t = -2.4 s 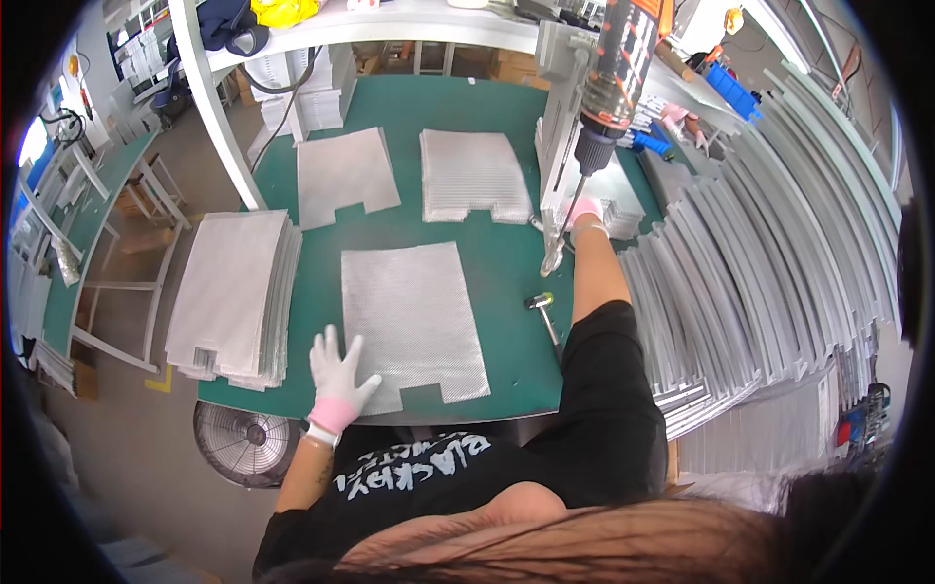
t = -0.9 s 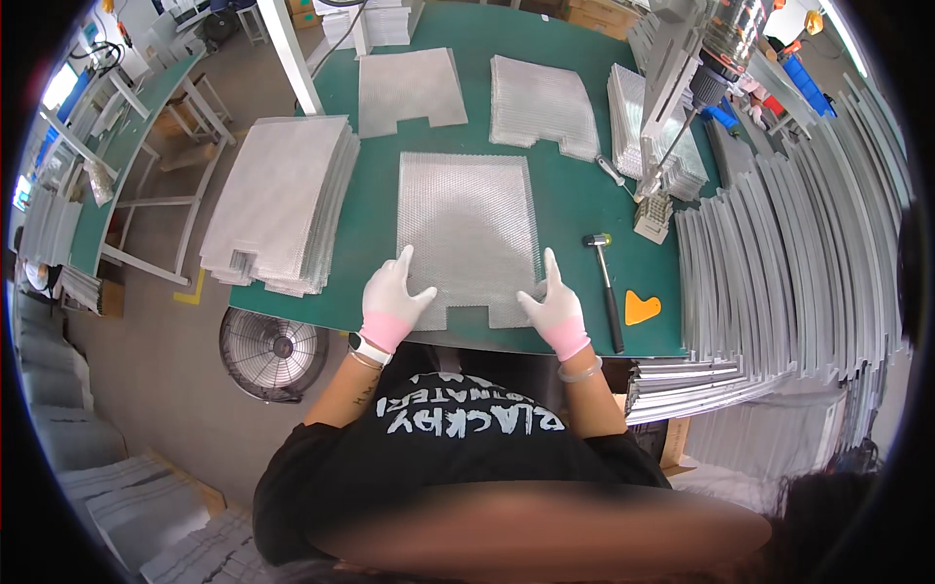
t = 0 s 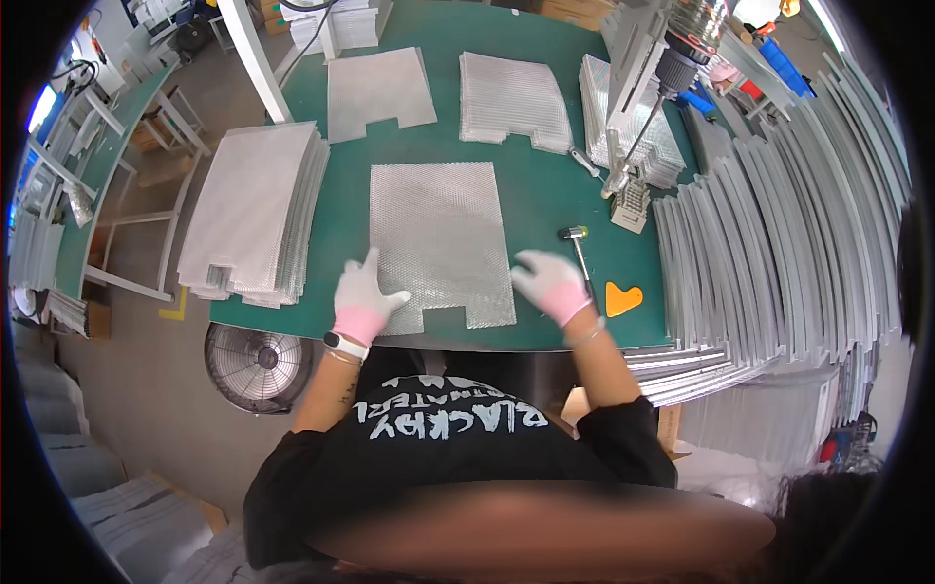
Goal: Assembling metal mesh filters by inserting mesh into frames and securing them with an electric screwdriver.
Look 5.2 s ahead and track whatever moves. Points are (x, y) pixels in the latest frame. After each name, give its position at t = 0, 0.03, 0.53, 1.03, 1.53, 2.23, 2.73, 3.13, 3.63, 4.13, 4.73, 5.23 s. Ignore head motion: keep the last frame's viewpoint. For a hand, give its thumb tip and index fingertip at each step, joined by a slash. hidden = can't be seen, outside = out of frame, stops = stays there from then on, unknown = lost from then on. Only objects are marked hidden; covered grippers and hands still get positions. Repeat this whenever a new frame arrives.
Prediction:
notched metal mesh sheets: (438, 242) (438, 242) (444, 262) (438, 259) (441, 269) (438, 268) (437, 268) (440, 274) (454, 296) (458, 298) (461, 300) (458, 251)
olive-grey plastic latch: hidden hidden hidden (444, 387) (445, 370) (434, 374) (436, 367) (442, 368) (504, 372) (499, 380) (498, 382) (479, 353)
left hand: (402, 294)/(380, 251) (401, 292)/(379, 247) (407, 315)/(403, 276) (407, 341)/(421, 344) (413, 351)/(423, 352) (424, 360)/(436, 365) (419, 364)/(434, 361) (449, 324)/(461, 294) (486, 355)/(497, 316) (492, 361)/(497, 325) (488, 357)/(497, 325) (474, 335)/(489, 314)
right hand: (527, 265)/(533, 242) (546, 250)/(551, 231) (636, 233)/(642, 219) (449, 376)/(445, 378) (457, 357)/(452, 370) (471, 349)/(457, 353) (471, 352)/(461, 351) (461, 353)/(442, 361) (509, 350)/(498, 349) (518, 359)/(502, 357) (513, 352)/(503, 349) (619, 358)/(619, 351)

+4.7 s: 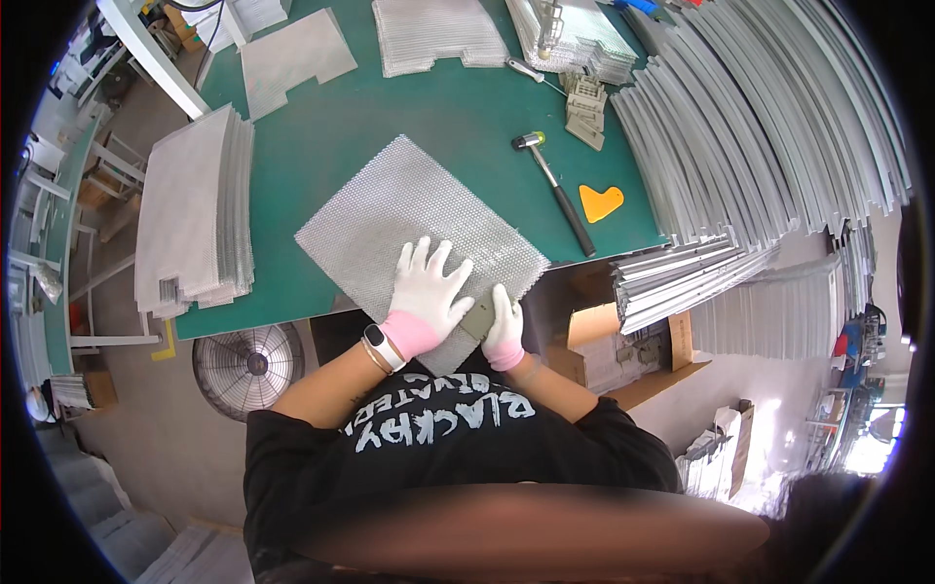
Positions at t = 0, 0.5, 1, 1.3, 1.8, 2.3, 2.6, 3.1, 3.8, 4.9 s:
notched metal mesh sheets: (419, 242) (400, 188) (402, 193) (402, 193) (402, 193) (402, 193) (402, 193) (391, 163) (390, 153) (390, 134)
olive-grey plastic latch: (479, 320) (449, 293) (419, 266) (419, 266) (419, 266) (419, 266) (419, 266) (394, 233) (398, 213) (403, 221)
aluminium frame strip: hidden (704, 263) (648, 297) (564, 301) (478, 378) (518, 381) (515, 374) (503, 369) (507, 364) (522, 364)
left hand: (465, 297)/(466, 259) (441, 275)/(451, 247) (474, 346)/(479, 326) (468, 331)/(489, 310) (232, 331)/(236, 323) (362, 336)/(358, 314) (421, 339)/(399, 307) (461, 216)/(473, 214) (463, 191)/(470, 191) (320, 240)/(310, 212)
right hand: (493, 285)/(481, 286) (612, 270)/(610, 263) (499, 339)/(493, 334) (456, 383)/(449, 373) (767, 304)/(760, 290) (555, 136)/(541, 147) (504, 195)/(494, 197) (490, 271)/(492, 232) (487, 265)/(490, 229) (483, 206)/(483, 207)

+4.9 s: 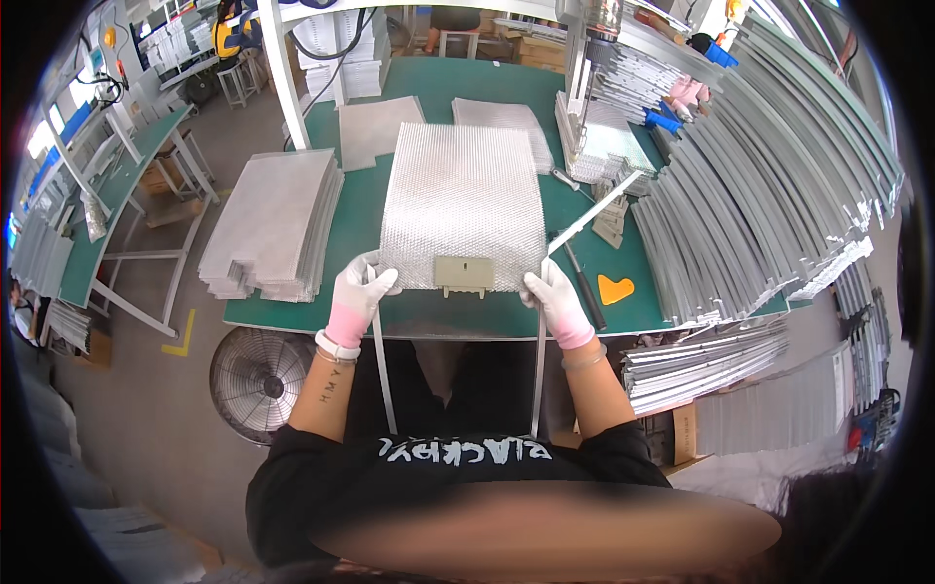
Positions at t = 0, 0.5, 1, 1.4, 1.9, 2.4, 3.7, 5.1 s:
notched metal mesh sheets: (463, 207) (390, 163) (447, 76) (442, 74) (439, 158) (438, 217) (438, 370) (442, 231)
olive-grey plastic latch: (463, 272) (403, 304) (441, 183) (438, 197) (434, 252) (430, 280) (429, 290) (431, 223)
aluminium frame strip: (536, 409) (515, 394) (450, 296) (442, 292) (434, 289) (433, 294) (439, 291) (441, 242)
left hand: (392, 273)/(385, 252) (301, 320)/(307, 292) (346, 185)/(343, 179) (363, 203)/(357, 185) (354, 216)/(353, 177) (360, 240)/(359, 220) (373, 320)/(390, 309) (354, 227)/(353, 234)
right hand: (524, 274)/(523, 276) (501, 288)/(498, 243) (515, 182)/(541, 210) (510, 199)/(515, 198) (533, 198)/(537, 185) (517, 227)/(515, 210) (570, 416)/(562, 398) (538, 215)/(531, 207)

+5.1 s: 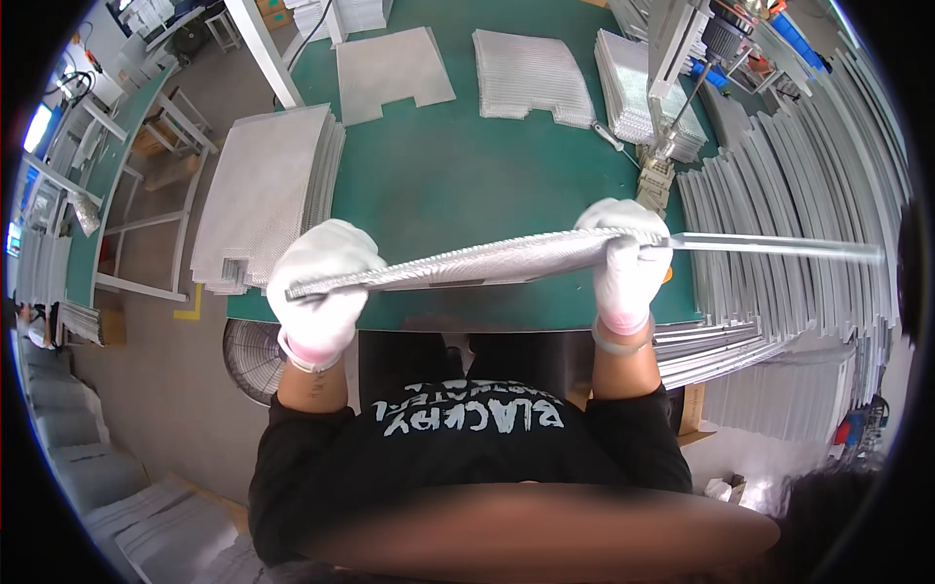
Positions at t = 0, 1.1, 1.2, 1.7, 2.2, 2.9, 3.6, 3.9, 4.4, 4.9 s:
notched metal mesh sheets: (475, 263) (457, 221) (455, 224) (434, 256) (454, 237) (442, 254) (428, 241) stops
olive-grey plastic latch: (465, 283) (455, 280) (452, 282) (428, 279) (444, 289) (437, 308) (424, 311) (418, 316) (427, 312) (435, 312)
aluminium frame strip: (475, 285) (458, 287) (457, 289) (434, 286) (456, 296) (441, 245) (426, 235) stops
left hand: (355, 279)/(356, 272) (397, 289)/(390, 267) (399, 289)/(394, 264) (341, 243)/(338, 224) (350, 218)/(345, 203) (364, 220)/(358, 207) (363, 173)/(307, 143) (322, 179)/(296, 140) (325, 179)/(302, 152) (334, 179)/(313, 151)
right hand: (599, 238)/(592, 226) (606, 192)/(597, 181) (606, 193)/(597, 182) (610, 244)/(591, 220) (591, 188)/(703, 153) (579, 217)/(500, 189) (514, 186)/(434, 165) (504, 183)/(417, 167) (503, 194)/(423, 172) (515, 191)/(459, 164)

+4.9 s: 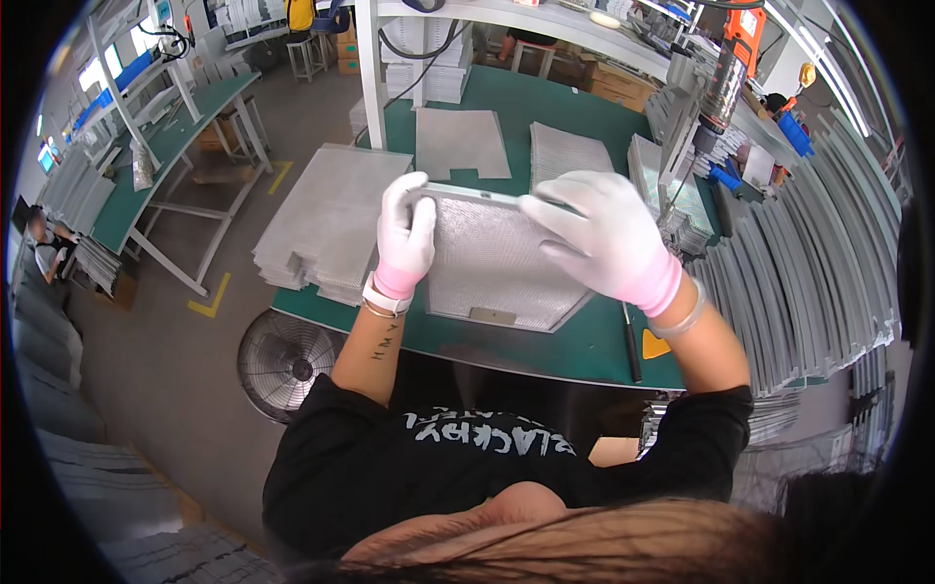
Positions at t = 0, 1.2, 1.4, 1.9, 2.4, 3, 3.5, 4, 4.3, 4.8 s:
notched metal mesh sheets: (497, 260) (497, 247) (496, 243) (497, 242) (502, 241) (494, 237) (496, 232) (495, 233) (502, 231) (485, 255)
olive-grey plastic latch: (492, 315) (431, 221) (432, 219) (434, 218) (436, 216) (435, 215) (438, 210) (440, 210) (448, 211) (427, 221)
aluminium frame strip: (497, 257) (497, 247) (496, 243) (497, 242) (502, 241) (494, 237) (496, 232) (495, 233) (502, 231) (487, 248)
small mallet with black handle: (630, 330) (676, 293) (720, 297) (625, 323) stops
orange electric screwdriver with grey screw feeder: (716, 99) (716, 99) (716, 99) (716, 99) (704, 111) (694, 146) (670, 146) (673, 153) (693, 169) (709, 149)
left hand: (429, 206)/(422, 180) (602, 286)/(603, 249) (605, 283)/(604, 247) (612, 275)/(588, 275) (613, 270)/(595, 275) (617, 264)/(605, 266) (613, 270)/(618, 260) (612, 275)/(611, 261) (620, 271)/(622, 245) (590, 311)/(573, 313)
right hand: (565, 232)/(537, 204) (680, 352)/(690, 309) (687, 350)/(703, 310) (630, 347)/(635, 318) (734, 43)/(738, 41) (762, 112)/(732, 122) (698, 129)/(641, 98) (712, 132)/(642, 87) (722, 158)/(645, 106) (761, 102)/(732, 99)

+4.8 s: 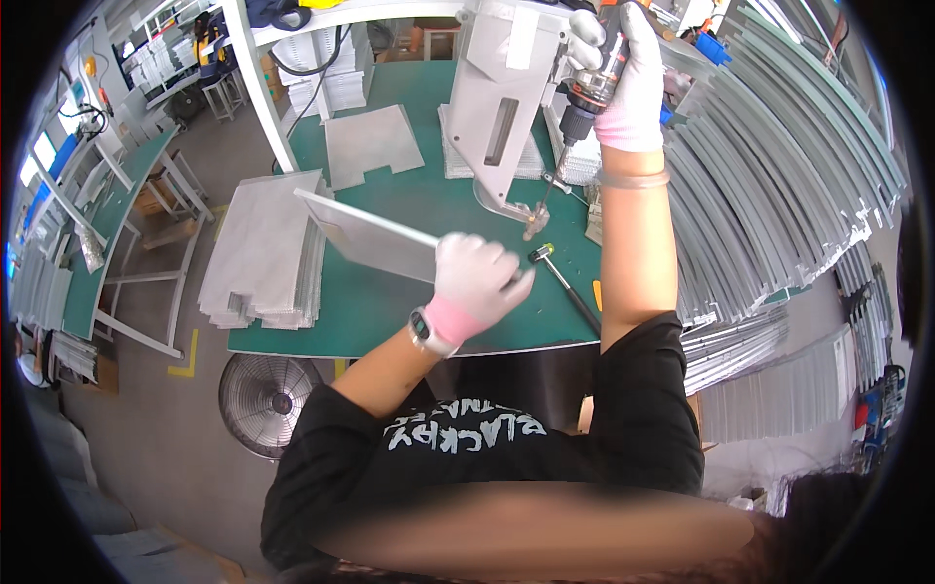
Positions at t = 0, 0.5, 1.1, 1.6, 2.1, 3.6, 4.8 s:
notched metal mesh sheets: (394, 248) (405, 336) (469, 367) (474, 376) (473, 381) (422, 286) hidden
olive-grey plastic latch: (330, 231) (366, 301) hidden hidden hidden (425, 205) hidden
aluminium frame strip: (394, 241) (405, 336) (467, 354) (475, 366) (476, 370) (422, 286) hidden
orange electric screwdriver with grey screw feeder: (577, 73) (560, 122) (517, 191) (528, 176) (528, 199) (623, 48) (575, 35)
left hand: (517, 278)/(498, 283) (400, 379)/(395, 350) (464, 341)/(444, 338) (466, 356)/(439, 346) (465, 360)/(448, 353) (414, 205)/(398, 203) (295, 287)/(265, 266)
right hand: (635, 9)/(601, 17) (602, 62)/(532, 26) (538, 152)/(501, 112) (540, 127)/(493, 90) (529, 147)/(482, 103) (606, 26)/outside unknown

